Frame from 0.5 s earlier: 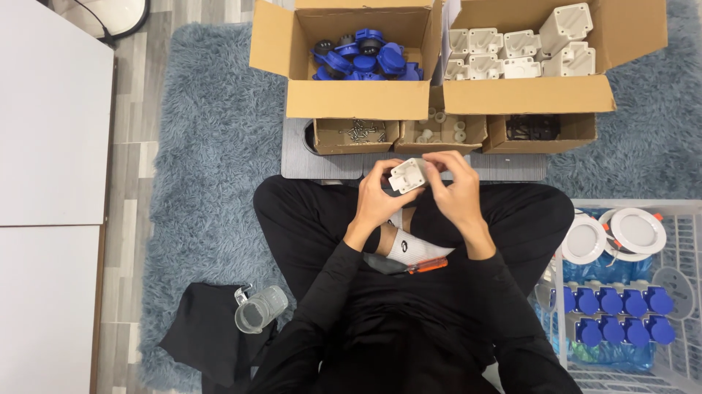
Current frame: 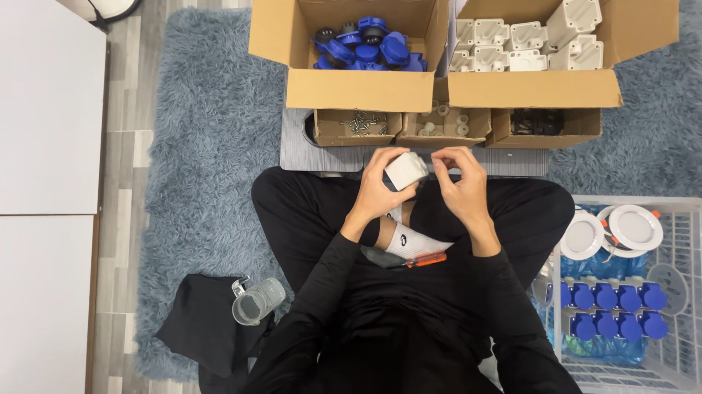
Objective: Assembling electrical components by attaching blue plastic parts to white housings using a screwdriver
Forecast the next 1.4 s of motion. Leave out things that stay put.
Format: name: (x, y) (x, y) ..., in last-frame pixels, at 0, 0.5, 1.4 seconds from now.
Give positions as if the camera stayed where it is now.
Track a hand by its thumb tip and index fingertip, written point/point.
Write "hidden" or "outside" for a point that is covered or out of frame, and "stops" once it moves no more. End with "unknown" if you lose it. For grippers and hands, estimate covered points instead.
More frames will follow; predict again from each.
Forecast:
right hand: (436, 159)/(433, 155) (439, 163)/(438, 157) (405, 164)/(402, 162)

